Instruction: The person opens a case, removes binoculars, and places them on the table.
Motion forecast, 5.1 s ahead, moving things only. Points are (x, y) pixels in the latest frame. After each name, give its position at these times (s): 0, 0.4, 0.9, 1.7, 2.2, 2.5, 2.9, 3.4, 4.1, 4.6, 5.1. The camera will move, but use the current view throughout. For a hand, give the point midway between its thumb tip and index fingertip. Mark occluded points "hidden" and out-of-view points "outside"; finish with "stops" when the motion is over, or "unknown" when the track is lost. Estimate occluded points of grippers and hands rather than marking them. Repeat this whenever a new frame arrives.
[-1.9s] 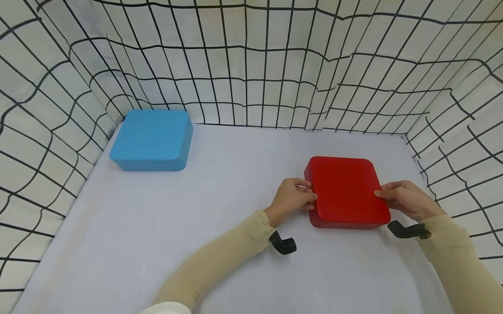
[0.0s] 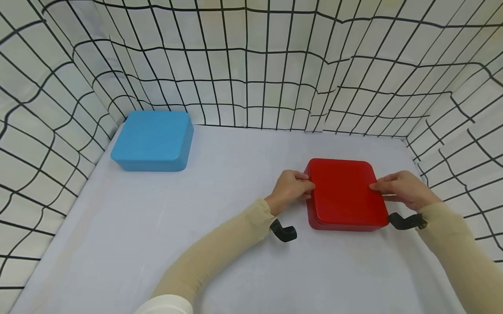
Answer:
left hand: (301, 182) (302, 182) (301, 183) (302, 182) (304, 183) (304, 182) (304, 183) (304, 186) (305, 190) stops
right hand: (360, 185) (361, 185) (358, 185) (359, 184) (363, 181) (362, 182) (362, 182) (362, 184) (366, 190) stops

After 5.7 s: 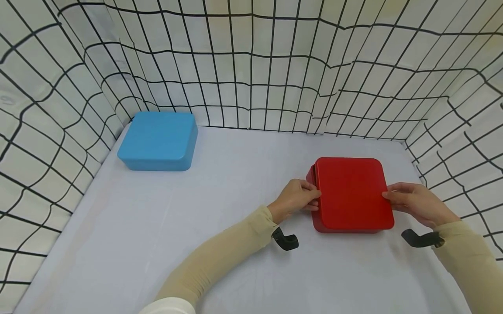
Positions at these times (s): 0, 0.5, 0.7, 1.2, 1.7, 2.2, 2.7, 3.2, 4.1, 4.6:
red case lid: (354, 192) (354, 192) (354, 193) (353, 194) (354, 193) (353, 190) (353, 187) (351, 183) (349, 177) (347, 174)
left hand: (309, 193) (311, 191) (311, 191) (309, 190) (309, 189) (310, 187) (309, 184) (308, 180) (305, 173) (304, 171)
right hand: (370, 191) (370, 192) (370, 192) (369, 191) (368, 190) (368, 186) (368, 182) (367, 178) (365, 172) (363, 170)

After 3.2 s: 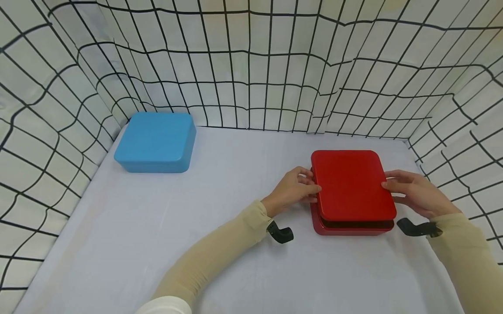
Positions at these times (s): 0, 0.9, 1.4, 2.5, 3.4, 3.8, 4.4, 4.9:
red case lid: (352, 185) (350, 178) (348, 176) (344, 169) (345, 163) (344, 160) (342, 157) (341, 152)
left hand: (307, 182) (305, 174) (304, 172) (301, 166) (301, 162) (301, 159) (298, 154) (297, 149)
right hand: (369, 179) (367, 173) (364, 170) (361, 164) (361, 157) (361, 154) (358, 151) (357, 148)

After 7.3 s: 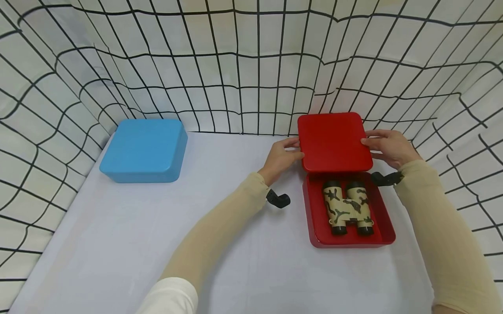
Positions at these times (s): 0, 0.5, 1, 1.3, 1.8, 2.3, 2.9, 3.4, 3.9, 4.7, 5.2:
red case lid: (334, 142) (331, 142) (333, 147) (333, 149) (332, 150) (329, 154) (329, 160) (328, 162) stops
left hand: (292, 147) (291, 146) (292, 150) (291, 151) (291, 154) (289, 158) (289, 163) (287, 165) (288, 166) (288, 169) (293, 175)
right hand: (351, 135) (349, 137) (348, 143) (348, 144) (349, 146) (348, 152) (346, 161) (345, 164) (345, 165) (346, 167) (349, 168)

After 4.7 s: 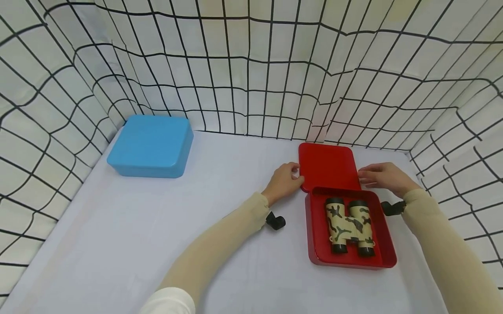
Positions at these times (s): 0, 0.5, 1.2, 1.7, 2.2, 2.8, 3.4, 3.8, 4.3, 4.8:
left hand: (291, 172) (295, 177) (303, 190) (304, 195) (307, 200) (306, 201) (303, 205) stops
right hand: (347, 172) (350, 173) (347, 177) (343, 187) (344, 197) (341, 205) (336, 217) (337, 222) (337, 227) (334, 227)

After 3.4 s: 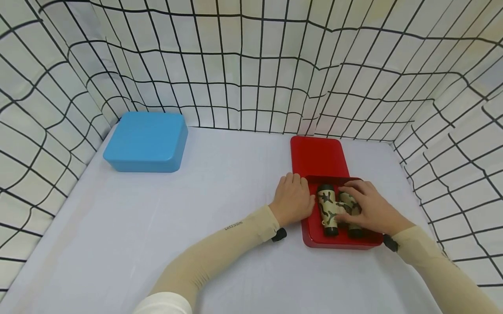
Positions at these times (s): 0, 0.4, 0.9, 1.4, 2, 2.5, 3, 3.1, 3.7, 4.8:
right hand: (326, 204) (328, 209) (328, 214) (325, 214) (325, 215) (326, 214) (324, 214) (324, 214) (326, 214) (330, 209)

